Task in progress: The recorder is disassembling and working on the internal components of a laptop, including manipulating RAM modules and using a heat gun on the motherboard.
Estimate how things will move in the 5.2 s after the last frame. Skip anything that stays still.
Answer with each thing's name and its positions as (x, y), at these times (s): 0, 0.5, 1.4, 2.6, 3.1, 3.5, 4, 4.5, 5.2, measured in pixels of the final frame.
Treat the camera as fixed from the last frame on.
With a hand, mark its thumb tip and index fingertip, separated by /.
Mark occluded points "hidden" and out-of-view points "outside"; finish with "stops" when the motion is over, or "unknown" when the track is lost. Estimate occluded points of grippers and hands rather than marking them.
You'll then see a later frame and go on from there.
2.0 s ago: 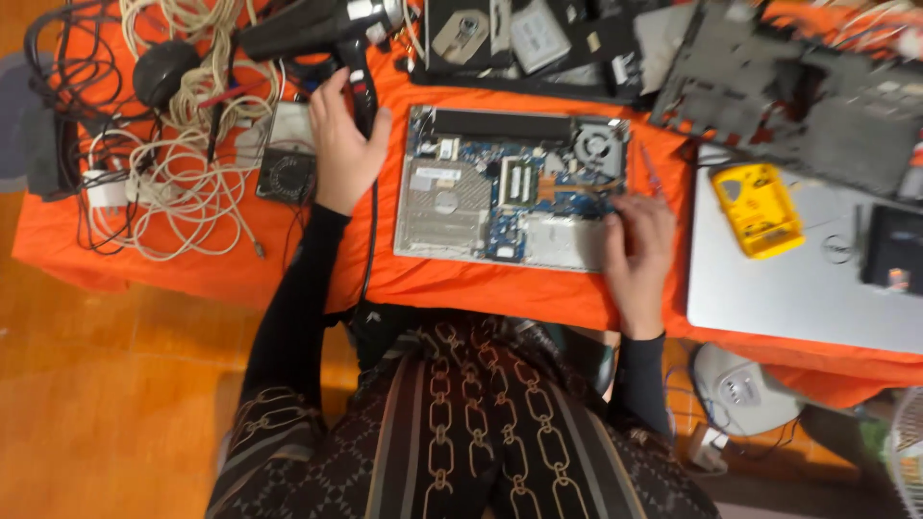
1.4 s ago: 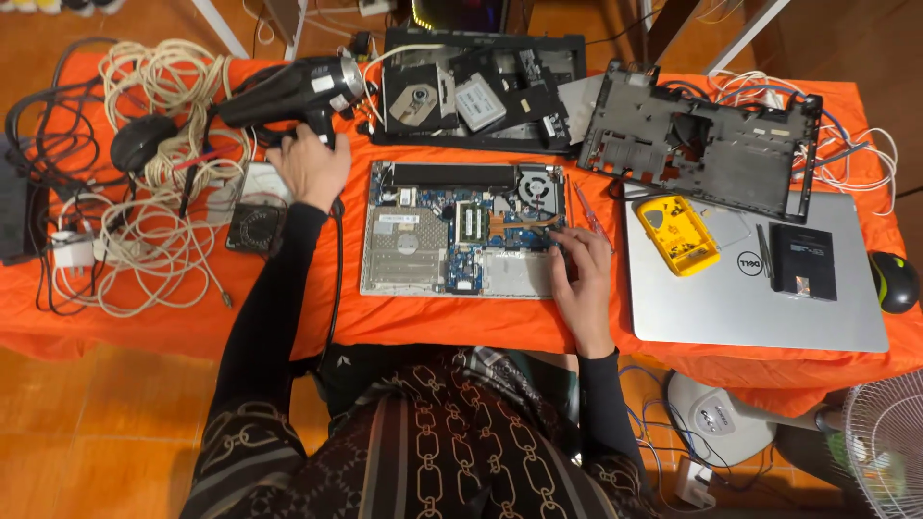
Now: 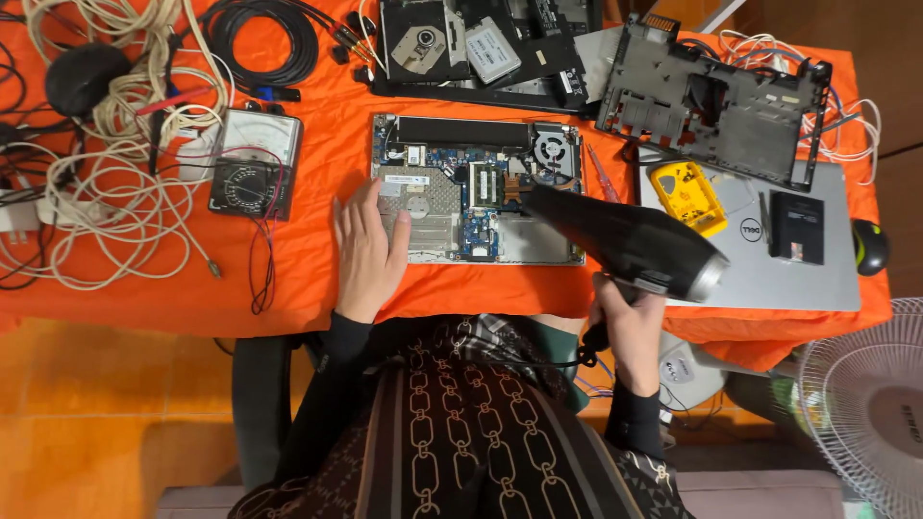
black hair dryer: (635, 247) (599, 242) (590, 239) (598, 227) (592, 210) (581, 210) (612, 262) (635, 257) (699, 252)
left hand: (404, 216)/(375, 181) (418, 222)/(391, 187) (426, 227)/(393, 186) (453, 258)/(400, 188) (454, 261)/(403, 190) (456, 262)/(397, 190) stops
right hand: (598, 277)/(603, 274) (577, 278)/(582, 267) (561, 269)/(563, 262) (567, 256)/(572, 255) (567, 244)/(569, 236) (560, 245)/(560, 238) (583, 292)/(591, 295) (600, 289)/(606, 290) (650, 278)/(649, 280)

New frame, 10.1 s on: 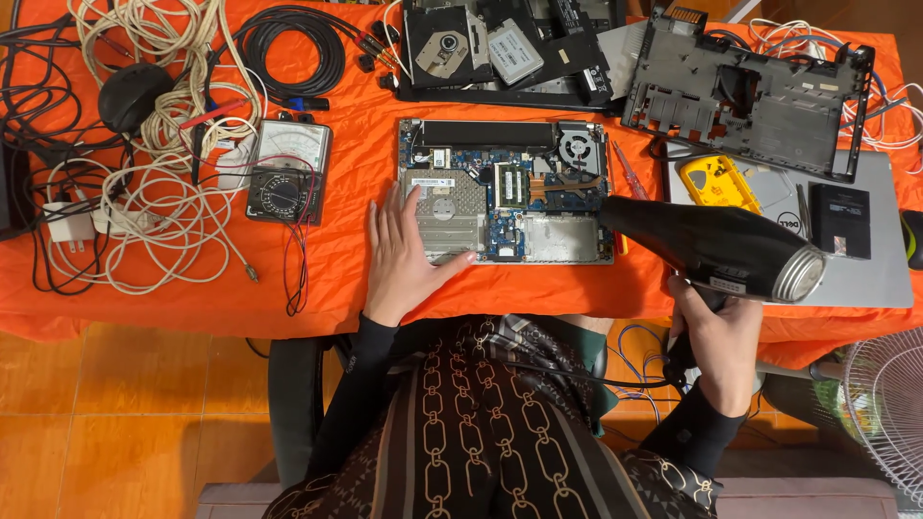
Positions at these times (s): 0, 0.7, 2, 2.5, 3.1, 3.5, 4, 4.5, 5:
black hair dryer: (720, 249) (604, 196) outside (320, 21) (311, 42) stops
left hand: (472, 258)/(412, 188) (469, 257)/(405, 187) (376, 240)/(350, 187) (375, 239)/(357, 194) (365, 254)/(353, 202) (459, 156)/(447, 115) (450, 104)/(444, 77) (443, 107)/(439, 81) (431, 103)/(428, 83)
right hand: (676, 281)/(678, 285) (577, 238)/(580, 233) (346, 24)/(350, 33) (317, 55)/(328, 71) (397, 88)/(382, 62) (565, 119)/(555, 104) (578, 126)/(570, 112) (581, 123)/(572, 113) (585, 128)/(577, 116)

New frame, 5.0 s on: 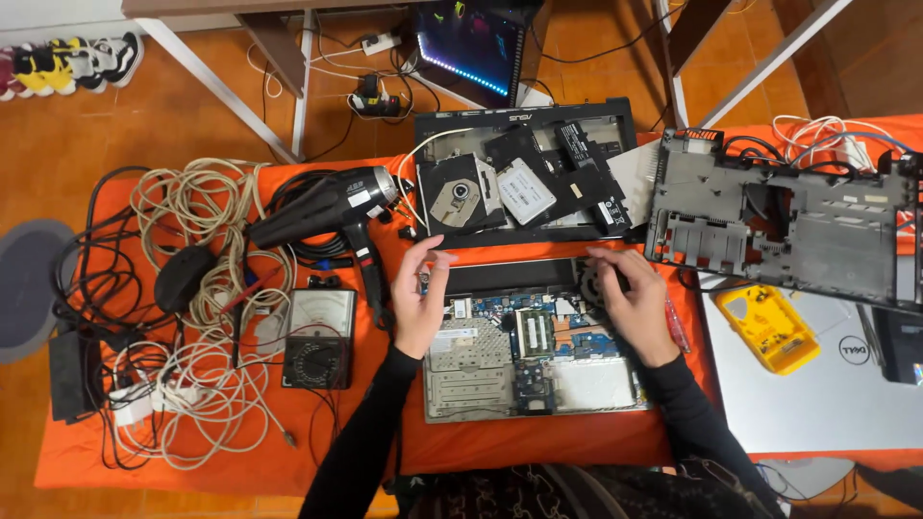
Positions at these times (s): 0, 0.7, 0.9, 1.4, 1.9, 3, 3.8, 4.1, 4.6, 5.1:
left hand: (444, 261)/(441, 240) (439, 257)/(433, 236) (443, 262)/(443, 246) (501, 310)/(501, 300) (529, 371)/(520, 303) (530, 370)/(522, 309) stops
right hand: (605, 263)/(595, 249) (602, 273)/(594, 260) (608, 269)/(600, 254) (604, 267)/(594, 255) (599, 267)/(588, 257) (590, 275)/(582, 261) stops

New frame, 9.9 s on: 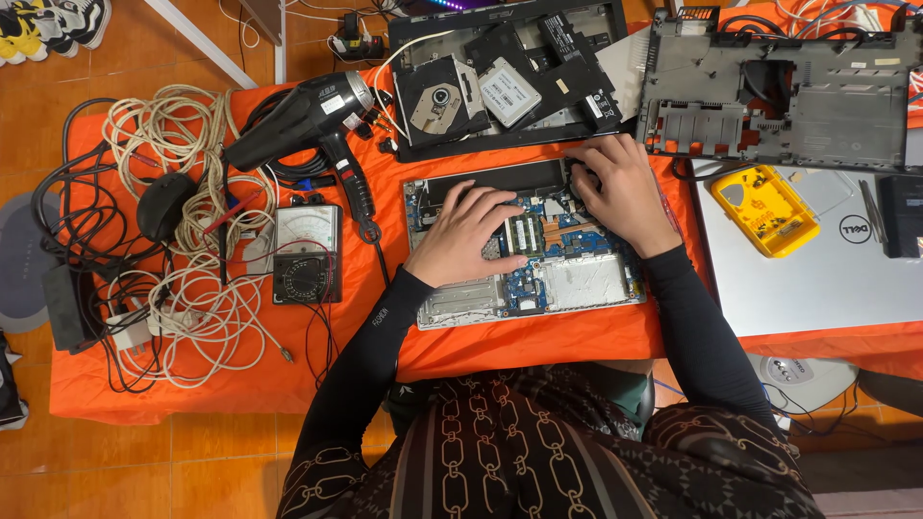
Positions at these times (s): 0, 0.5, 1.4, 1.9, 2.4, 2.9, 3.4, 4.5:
left hand: (523, 265)/(518, 211) (506, 238)/(503, 187) (414, 153)/(433, 146) (409, 151)/(435, 150) (410, 153)/(436, 155) (410, 152)/(436, 154) (406, 157)/(430, 160) (432, 168)/(439, 160)

